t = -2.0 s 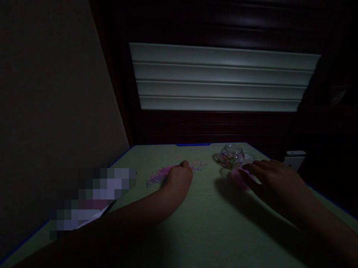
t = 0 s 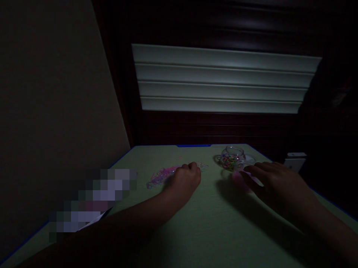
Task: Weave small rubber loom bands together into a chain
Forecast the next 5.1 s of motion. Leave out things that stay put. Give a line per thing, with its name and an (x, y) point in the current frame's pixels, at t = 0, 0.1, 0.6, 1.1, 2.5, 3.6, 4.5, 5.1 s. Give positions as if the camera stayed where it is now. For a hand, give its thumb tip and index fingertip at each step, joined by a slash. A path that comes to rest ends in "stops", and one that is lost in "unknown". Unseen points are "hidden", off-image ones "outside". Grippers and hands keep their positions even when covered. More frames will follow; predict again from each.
small pink rubber band: hidden (202, 168) (223, 183) (217, 181) (222, 187) (220, 187) (222, 189) (228, 188)
left hand: (188, 176)/(192, 175) (190, 178)/(194, 176) (217, 188)/(219, 189) (219, 181)/(219, 183) (224, 194)/(226, 194) (223, 196)/(224, 199) (224, 197)/(224, 199) (224, 197)/(225, 196)
right hand: (247, 176)/(244, 173) (247, 176)/(245, 173) (247, 176)/(245, 173) (245, 177)/(240, 173) (240, 192)/(221, 181) (242, 195)/(220, 187) (239, 195)/(229, 195) (241, 193)/(233, 196)

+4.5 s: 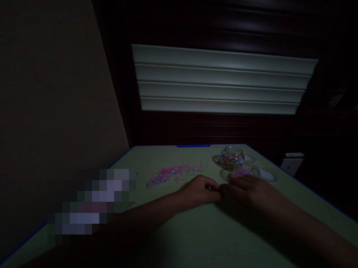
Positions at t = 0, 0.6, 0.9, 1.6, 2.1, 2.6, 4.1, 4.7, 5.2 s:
small pink rubber band: (220, 190) (226, 189) (230, 185) (244, 168) (249, 167) (249, 168) hidden hidden hidden
left hand: (222, 197)/(222, 199) (222, 197)/(223, 196) (222, 195)/(222, 195) (222, 193)/(221, 196) (222, 194)/(221, 196) (222, 193)/(220, 195) (220, 196)/(221, 199) (221, 201)/(222, 205) (198, 177)/(199, 178)
right hand: (236, 195)/(227, 195) (238, 194)/(231, 196) (240, 188)/(234, 192) (254, 174)/(249, 173) (259, 171)/(256, 174) (258, 172)/(254, 173) (249, 176)/(242, 173) (240, 185)/(237, 187) (241, 186)/(237, 187)

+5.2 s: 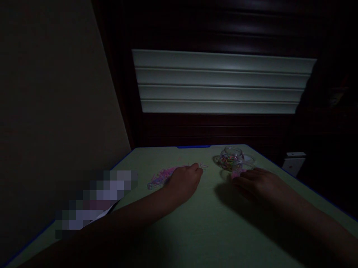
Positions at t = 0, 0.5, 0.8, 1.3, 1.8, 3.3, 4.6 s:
small pink rubber band: hidden hidden hidden hidden hidden (212, 177) (223, 186)
left hand: (198, 176)/(199, 178) (185, 177)/(189, 174) (184, 177)/(187, 173) (185, 178)/(188, 175) (186, 178)/(189, 174) (202, 180)/(205, 178) (215, 202)/(221, 198)
right hand: (239, 185)/(236, 186) (239, 184)/(236, 186) (239, 185)/(236, 186) (238, 185)/(235, 185) (239, 184)/(234, 184) (239, 179)/(238, 180) (236, 192)/(225, 187)

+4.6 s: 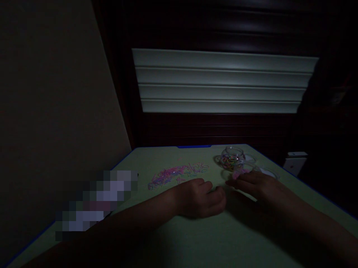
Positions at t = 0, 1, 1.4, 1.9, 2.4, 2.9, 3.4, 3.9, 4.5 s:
small pink rubber band: (225, 187) (228, 187) (229, 187) (229, 187) (231, 183) (242, 168) (249, 167) (250, 169) hidden
right hand: (238, 193)/(227, 188) (238, 193)/(233, 196) (238, 190)/(234, 194) (240, 191)/(237, 197) (239, 186)/(234, 188) (250, 173)/(246, 171) (258, 171)/(253, 170) (258, 173)/(255, 174) (256, 173)/(252, 171)

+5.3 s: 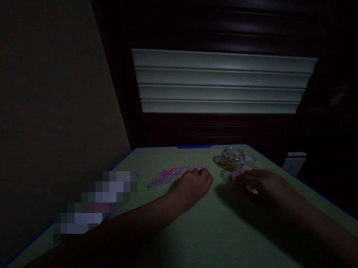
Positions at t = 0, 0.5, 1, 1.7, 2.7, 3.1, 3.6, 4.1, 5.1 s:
small pink rubber band: hidden hidden hidden hidden (200, 170) (206, 172) (220, 186) (222, 187) (226, 189)
left hand: (201, 181)/(204, 180) (186, 178)/(189, 174) (187, 180)/(190, 176) (189, 180)/(193, 177) (191, 180)/(194, 177) (197, 182)/(201, 181) (214, 194)/(215, 192) (216, 197)/(217, 194) (217, 198)/(218, 195)
right hand: (242, 185)/(240, 189) (242, 186)/(242, 192) (242, 186)/(240, 191) (242, 186)/(239, 190) (241, 187)/(241, 192) (241, 187)/(241, 192) (241, 183)/(241, 187) (237, 192)/(238, 195) (235, 195)/(237, 202)

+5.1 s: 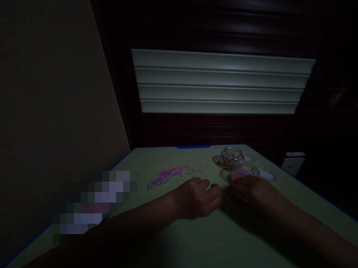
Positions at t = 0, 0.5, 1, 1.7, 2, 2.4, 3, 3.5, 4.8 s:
small pink rubber band: (224, 189) (227, 188) (230, 182) (245, 168) (248, 169) (249, 170) hidden hidden hidden
left hand: (215, 199)/(216, 196) (215, 198)/(217, 195) (215, 199)/(217, 195) (213, 198)/(215, 196) (212, 198)/(214, 196) (212, 199)/(214, 196) (213, 198)/(214, 197) (213, 198)/(214, 195) (193, 180)/(197, 179)
right hand: (233, 195)/(235, 202) (235, 193)/(234, 199) (236, 186)/(235, 191) (255, 174)/(252, 175) (256, 173)/(255, 177) (257, 174)/(255, 177) (258, 173)/(252, 172) (247, 177)/(242, 175) (239, 186)/(238, 191)

